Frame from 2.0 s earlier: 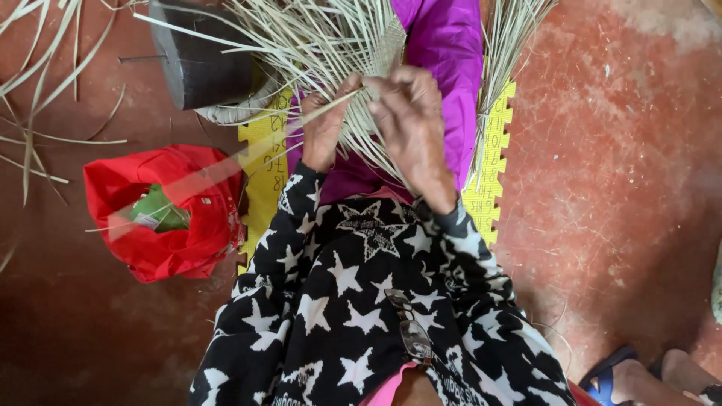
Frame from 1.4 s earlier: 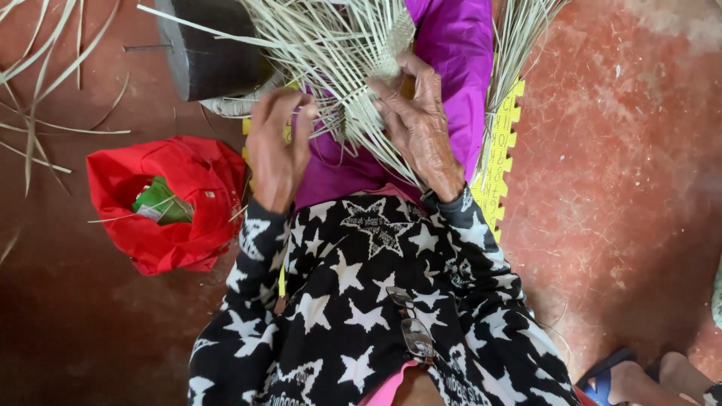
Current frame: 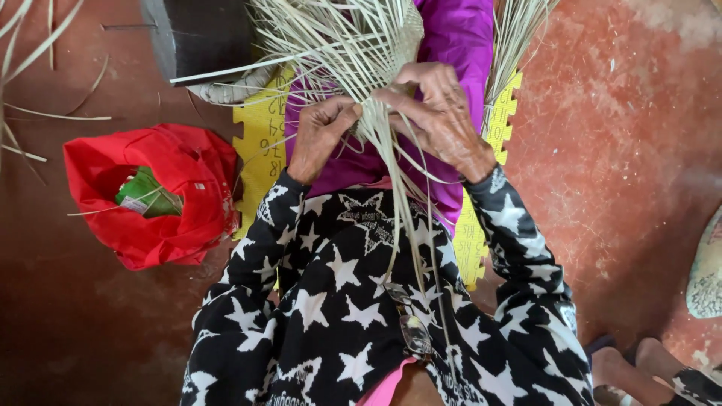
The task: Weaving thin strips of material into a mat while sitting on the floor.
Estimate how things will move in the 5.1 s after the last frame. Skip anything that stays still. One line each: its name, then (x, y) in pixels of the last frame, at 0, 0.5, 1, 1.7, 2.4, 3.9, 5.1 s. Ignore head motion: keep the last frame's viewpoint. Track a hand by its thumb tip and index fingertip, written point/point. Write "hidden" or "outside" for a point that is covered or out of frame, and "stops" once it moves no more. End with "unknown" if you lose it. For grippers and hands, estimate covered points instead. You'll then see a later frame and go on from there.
left hand: (359, 111)/(361, 123) (362, 114)/(368, 116) (362, 114)/(370, 115) (357, 113)/(365, 116) (351, 112)/(362, 112) (349, 111)/(352, 113) (362, 111)/(370, 103)
right hand: (389, 101)/(381, 84) (391, 94)/(383, 92) (378, 106)/(368, 97) (380, 97)/(368, 95) (370, 123)/(359, 119) (364, 125)/(366, 123) (360, 105)/(376, 80)

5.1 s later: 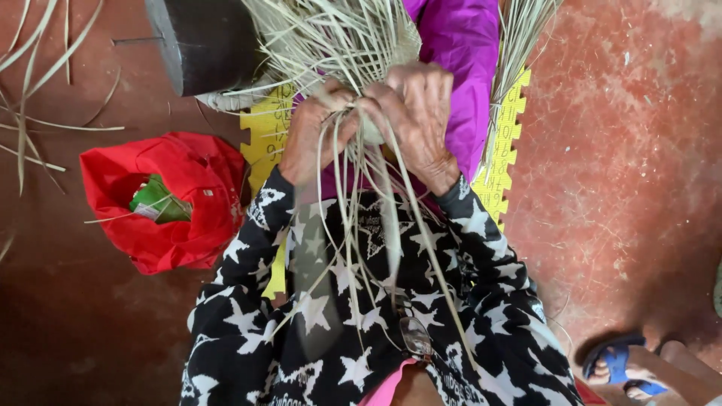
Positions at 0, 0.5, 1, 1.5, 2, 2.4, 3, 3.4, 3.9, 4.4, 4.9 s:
partly woven straw mat with loose strips: (372, 65) (369, 68) (366, 68) (366, 70) (359, 69) (357, 59) (357, 69) (366, 69) (361, 75) stops
left hand: (363, 116)/(371, 108) (350, 109)/(357, 116) (361, 112)/(360, 105) (356, 106)/(355, 111) (364, 112)/(358, 116) (358, 109)/(364, 103) (344, 92)/(350, 109) (364, 90)/(364, 88) (285, 31)/(298, 53) (365, 99)/(366, 103) (373, 95)/(366, 89)
right hand: (360, 110)/(377, 84) (365, 116)/(374, 126) (361, 89)/(367, 86) (374, 118)/(370, 121) (354, 59)/(370, 61) (369, 98)/(362, 98) (363, 134)/(364, 129) (341, 152)/(344, 142) (376, 137)/(363, 150) (378, 155)/(383, 144) (388, 106)/(376, 93)

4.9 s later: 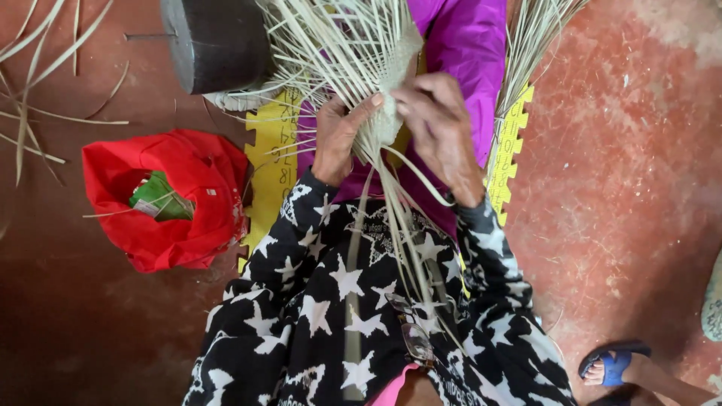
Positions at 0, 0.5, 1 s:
left hand: (386, 96)/(379, 90) (383, 103)/(354, 67) (371, 107)/(354, 128)
right hand: (400, 107)/(390, 94) (390, 101)/(374, 86) (364, 135)/(362, 121)

